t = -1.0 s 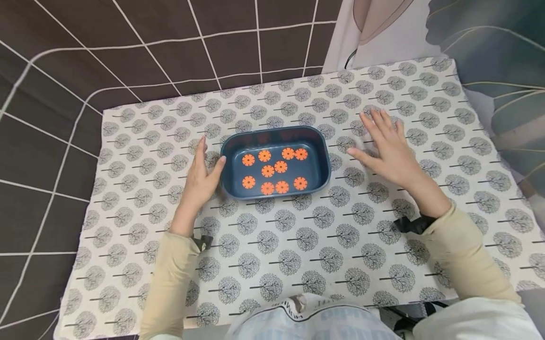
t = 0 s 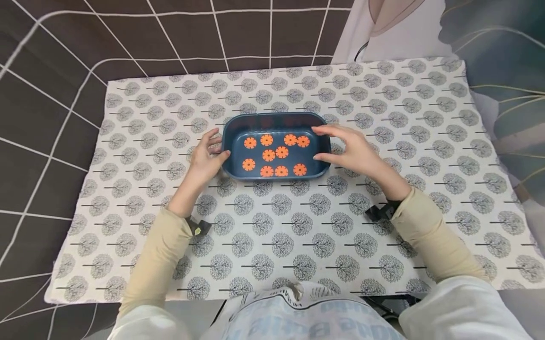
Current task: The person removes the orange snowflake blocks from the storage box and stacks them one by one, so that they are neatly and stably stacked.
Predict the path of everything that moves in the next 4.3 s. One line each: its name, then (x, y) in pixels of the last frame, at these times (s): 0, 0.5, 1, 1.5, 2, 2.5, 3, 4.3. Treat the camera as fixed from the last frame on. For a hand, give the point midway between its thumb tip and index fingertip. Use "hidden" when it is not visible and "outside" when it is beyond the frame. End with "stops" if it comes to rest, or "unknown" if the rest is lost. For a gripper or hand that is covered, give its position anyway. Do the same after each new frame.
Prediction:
orange snowflake block: (300, 170) (300, 170) (300, 170) (300, 170) (298, 170) (298, 171) (298, 171) (317, 143)
right hand: (319, 144) (305, 153) (300, 167) (299, 173) (300, 175) (300, 174) (300, 175) (319, 145)

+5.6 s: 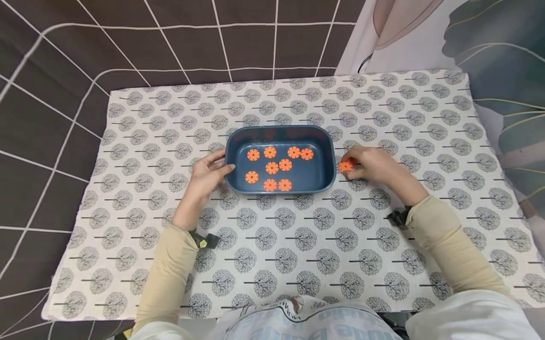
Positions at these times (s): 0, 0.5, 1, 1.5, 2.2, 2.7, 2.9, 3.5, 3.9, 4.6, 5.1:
right hand: (348, 168) (347, 168) (346, 167) (347, 163) (347, 144) (328, 141) (319, 144) (304, 151) stops

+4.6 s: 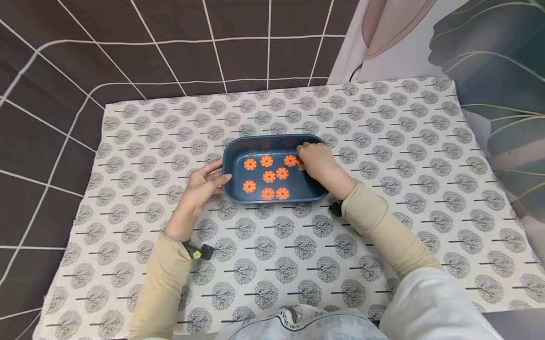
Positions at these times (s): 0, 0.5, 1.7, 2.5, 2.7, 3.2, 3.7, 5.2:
orange snowflake block: (301, 163) (300, 163) (298, 163) (297, 163) (299, 164) (314, 164) (337, 162) (339, 173)
right hand: (303, 161) (303, 161) (303, 164) (297, 166) (298, 166) (315, 166) (340, 164) (341, 175)

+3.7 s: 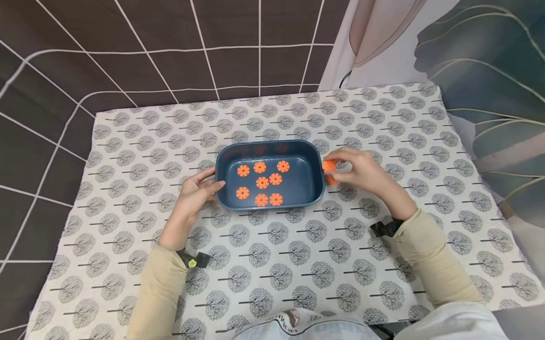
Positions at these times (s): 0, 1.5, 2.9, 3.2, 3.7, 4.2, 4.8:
orange snowflake block: (329, 166) (332, 177) stops
right hand: (332, 168) (333, 179) (335, 176) (336, 165) (329, 149) (302, 166) (285, 185)

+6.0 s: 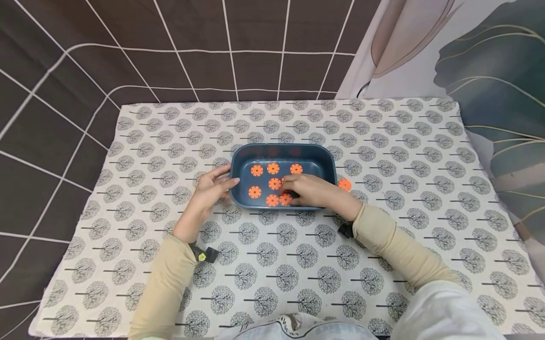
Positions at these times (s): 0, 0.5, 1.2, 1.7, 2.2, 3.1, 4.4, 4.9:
orange snowflake block: (285, 199) (285, 199) (286, 199) (285, 194) (298, 186) (333, 175) (346, 182) (346, 183)
right hand: (286, 201) (287, 202) (286, 202) (286, 196) (299, 187) (337, 178) (348, 186) (347, 187)

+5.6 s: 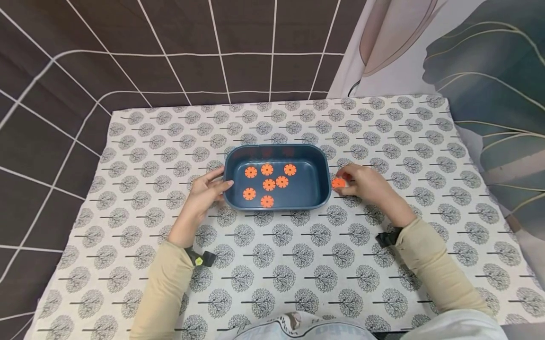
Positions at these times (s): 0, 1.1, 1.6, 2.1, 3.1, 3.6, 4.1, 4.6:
right hand: (341, 183) (317, 153) (295, 160) (288, 170) stops

